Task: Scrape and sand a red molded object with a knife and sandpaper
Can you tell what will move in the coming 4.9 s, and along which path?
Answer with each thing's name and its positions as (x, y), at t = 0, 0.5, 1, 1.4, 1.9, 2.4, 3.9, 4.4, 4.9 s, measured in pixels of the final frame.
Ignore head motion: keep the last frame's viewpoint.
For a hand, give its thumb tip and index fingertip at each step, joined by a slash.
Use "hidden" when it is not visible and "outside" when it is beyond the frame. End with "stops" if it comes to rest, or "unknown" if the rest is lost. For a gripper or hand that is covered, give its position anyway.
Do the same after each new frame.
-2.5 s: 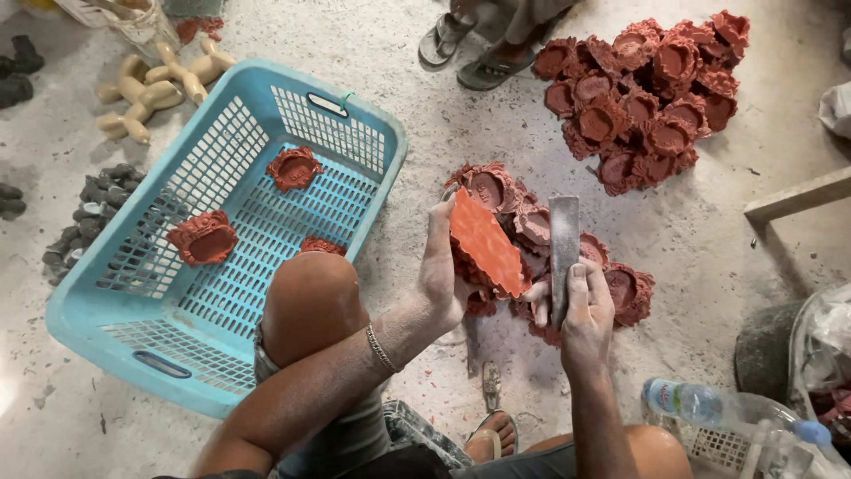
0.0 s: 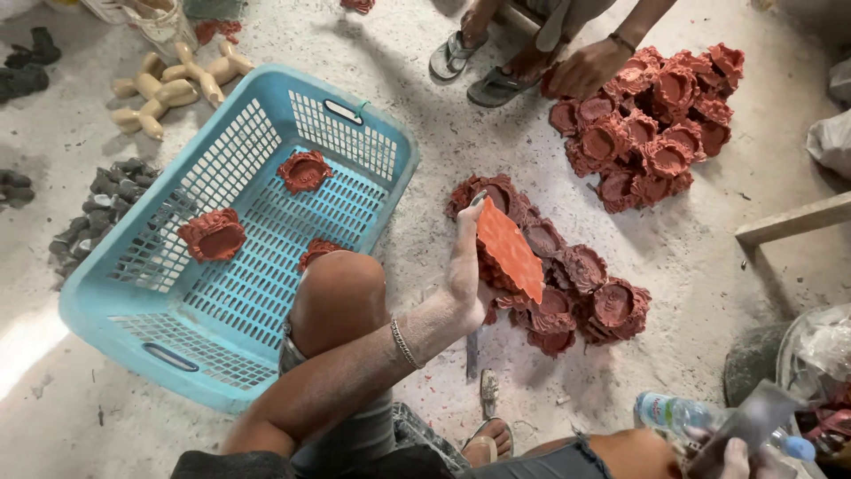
red molded dish: (509, 250) (507, 252) (523, 265) (536, 274) (555, 280) (543, 271) (530, 266) (527, 258) (515, 250)
flat gray sandpaper strip: (745, 428) (585, 287) (573, 284) (582, 296) (605, 305) (602, 300) (595, 301) (587, 301) (532, 287)
left hand: (481, 200)/(507, 227) (454, 212)/(469, 199) (476, 209)/(501, 267) (498, 216)/(541, 237) (562, 291)/(571, 260) (549, 255)/(556, 242) (513, 238)/(532, 227) (515, 230)/(529, 218) (495, 215)/(528, 194)
right hand: (736, 426)/(731, 410) (577, 298)/(553, 290) (548, 290)/(551, 303) (559, 300)/(558, 310) (577, 311)/(572, 325) (571, 306)/(568, 322) (561, 302)/(555, 322) (574, 298)/(550, 310) (535, 309)/(539, 275)

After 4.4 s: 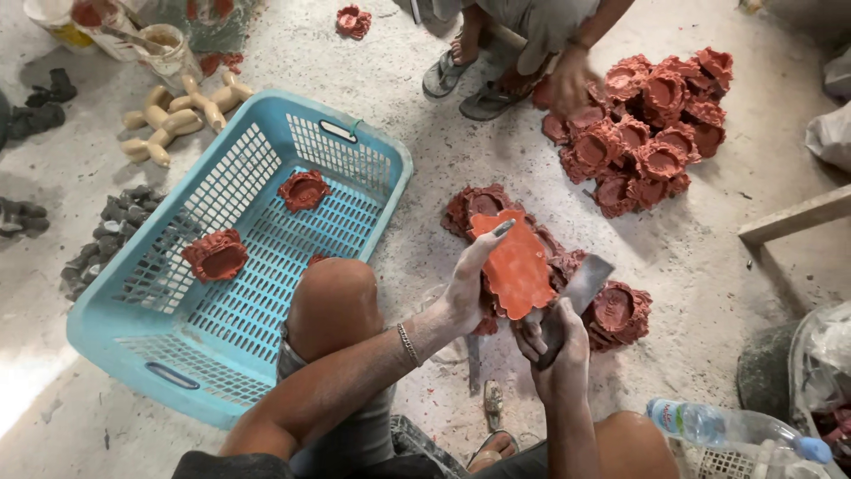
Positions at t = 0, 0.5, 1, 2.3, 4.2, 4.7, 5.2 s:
red molded dish: (513, 262) (500, 253) (498, 257) (508, 271) (500, 258) (482, 247) (494, 252)
flat gray sandpaper strip: (574, 301) (521, 290) (561, 299) hidden (751, 278) (509, 291) (521, 293)
left hand: (500, 235)/(515, 223) (475, 219)/(511, 200) (472, 214)/(494, 197) (497, 227)/(513, 217) (500, 237)/(509, 233) (478, 215)/(478, 187) (496, 221)/(498, 194)
right hand: (561, 299)/(539, 312) (523, 312)/(527, 278) (536, 308)/(533, 285) unknown

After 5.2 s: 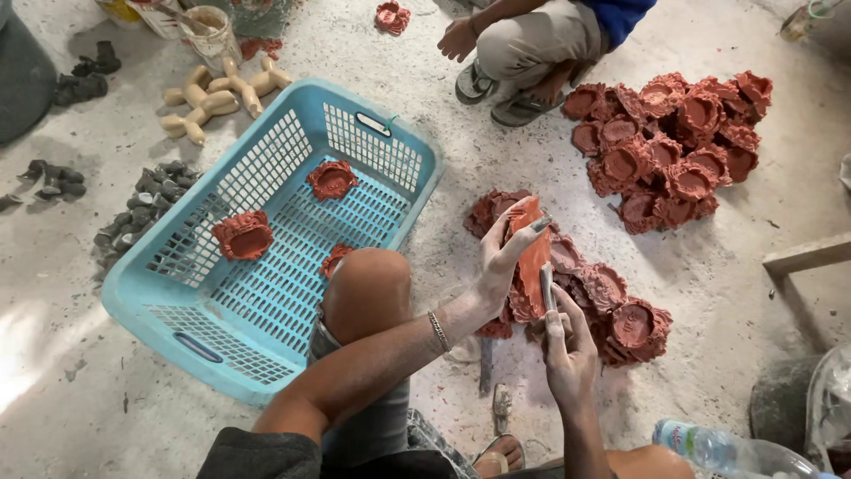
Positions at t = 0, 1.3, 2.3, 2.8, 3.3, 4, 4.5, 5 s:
flat gray sandpaper strip: (549, 299) (546, 305) (546, 306) (544, 305) (543, 306) (554, 286) (529, 308) (540, 297)

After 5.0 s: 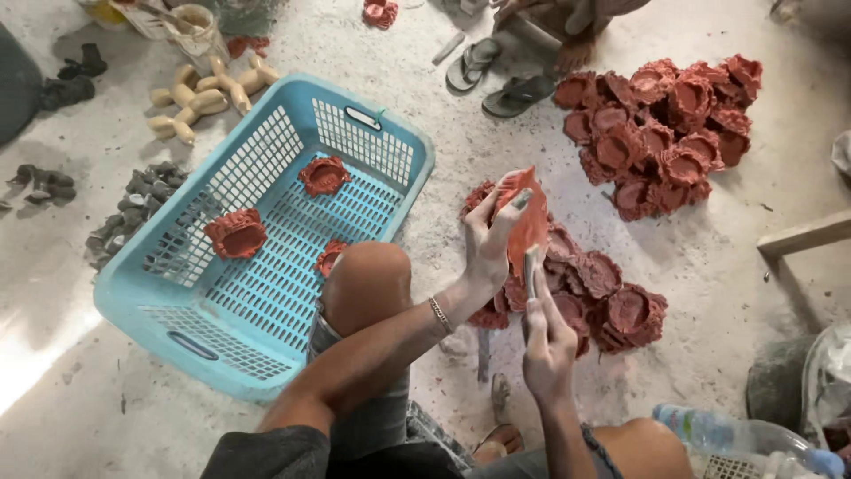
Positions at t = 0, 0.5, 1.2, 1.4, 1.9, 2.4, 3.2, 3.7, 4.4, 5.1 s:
red molded dish: (525, 224) (528, 239) (524, 216) (531, 218) (543, 218) (537, 224) (535, 219) (541, 219) (538, 216) (522, 212)
flat gray sandpaper strip: (532, 281) (546, 268) (535, 278) (546, 267) (558, 274) (555, 272) (550, 275) (558, 261) (573, 234) (535, 251)
left hand: (537, 197)/(532, 174) (547, 212)/(542, 183) (543, 210)/(535, 185) (552, 200)/(544, 172) (561, 209)/(558, 184) (539, 212)/(536, 181) (550, 211)/(547, 186) (547, 196)/(549, 183) (508, 186)/(510, 197) (546, 213)/(545, 173)
right hand: (543, 291)/(540, 261) (555, 283)/(560, 252) (541, 305)/(538, 271) (538, 304)/(538, 271) (575, 277)/(568, 255) (565, 284)/(578, 249) (555, 279)/(554, 256) (550, 274)/(552, 244) (562, 273)/(567, 234) (543, 284)/(547, 254)

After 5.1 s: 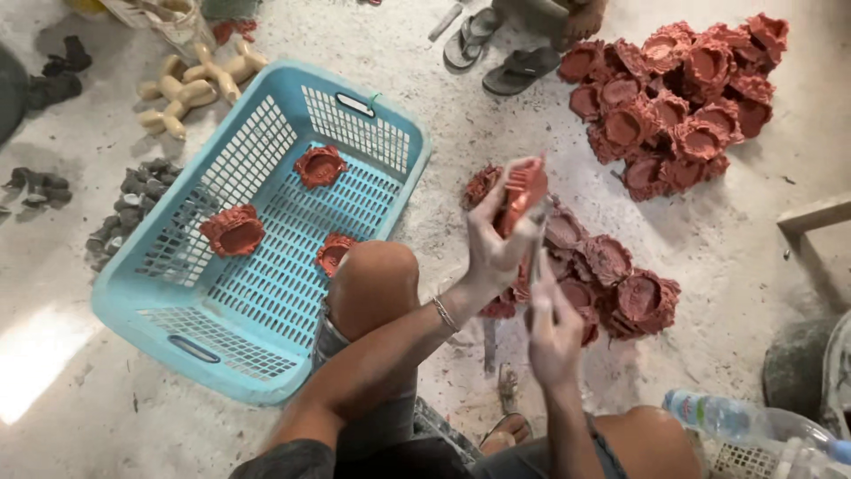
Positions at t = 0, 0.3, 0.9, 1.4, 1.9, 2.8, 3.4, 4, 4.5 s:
red molded dish: (523, 210) (551, 225) (527, 203) (581, 246) (583, 265) (520, 220) stops
flat gray sandpaper strip: (537, 250) (566, 262) (544, 253) (622, 261) (653, 253) (522, 258) (515, 279) (526, 277) (521, 270)
left hand: (548, 212)/(548, 168) (570, 226)/(551, 171) (551, 216)/(535, 168) (574, 299)/(575, 182) (600, 267)/(604, 206) (496, 181)/(510, 186) (489, 184)/(502, 193) (485, 185)/(502, 192) (492, 182)/(509, 195)
right hand: (546, 286)/(551, 253) (551, 272)/(523, 294) (542, 276)/(527, 257) (606, 269)/(585, 264) (621, 256)/(633, 237) (523, 287)/(525, 257) (506, 302)/(520, 262) (520, 297)/(532, 259) (535, 288)/(537, 250)

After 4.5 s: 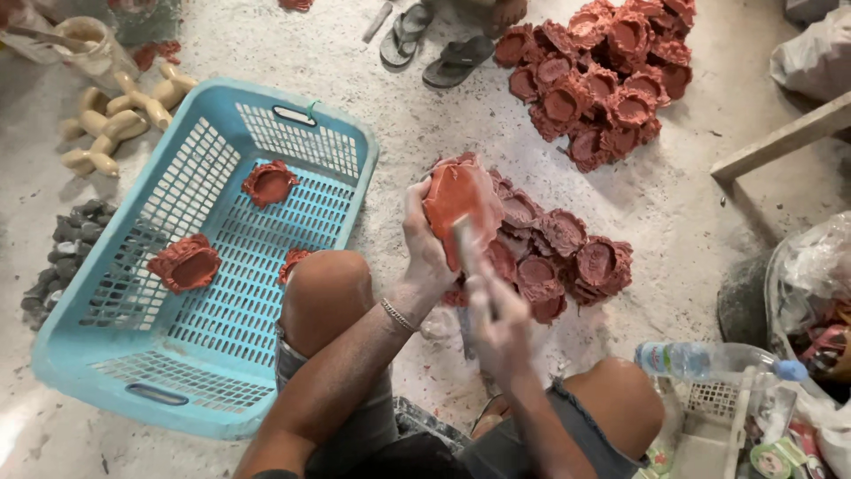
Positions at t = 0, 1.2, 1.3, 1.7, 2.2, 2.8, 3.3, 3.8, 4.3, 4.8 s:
red molded dish: (460, 209) (458, 211) (457, 206) (462, 209) (458, 202) (461, 218) (461, 224) (472, 218) (471, 222) (490, 225)
flat gray sandpaper strip: (471, 259) (502, 225) (449, 271) (485, 239) (439, 267) (484, 235) (478, 251) (498, 261) (485, 250) (517, 250)
left hand: (428, 177)/(447, 188) (426, 178)/(455, 182) (428, 171)/(457, 175) (435, 164)/(463, 165) (427, 162)/(457, 154) (439, 175)/(456, 171) (442, 184)/(461, 168) (483, 193)/(458, 151) (485, 190)/(480, 163) (511, 210)/(494, 161)
right hand: (486, 275)/(482, 237) (494, 272)/(489, 242) (481, 284)/(468, 260) (502, 267)/(496, 233) (465, 281)/(458, 259) (488, 259)/(486, 225) (481, 291)/(474, 226) (491, 282)/(490, 233) (488, 281)/(483, 237) (493, 256)/(496, 220)

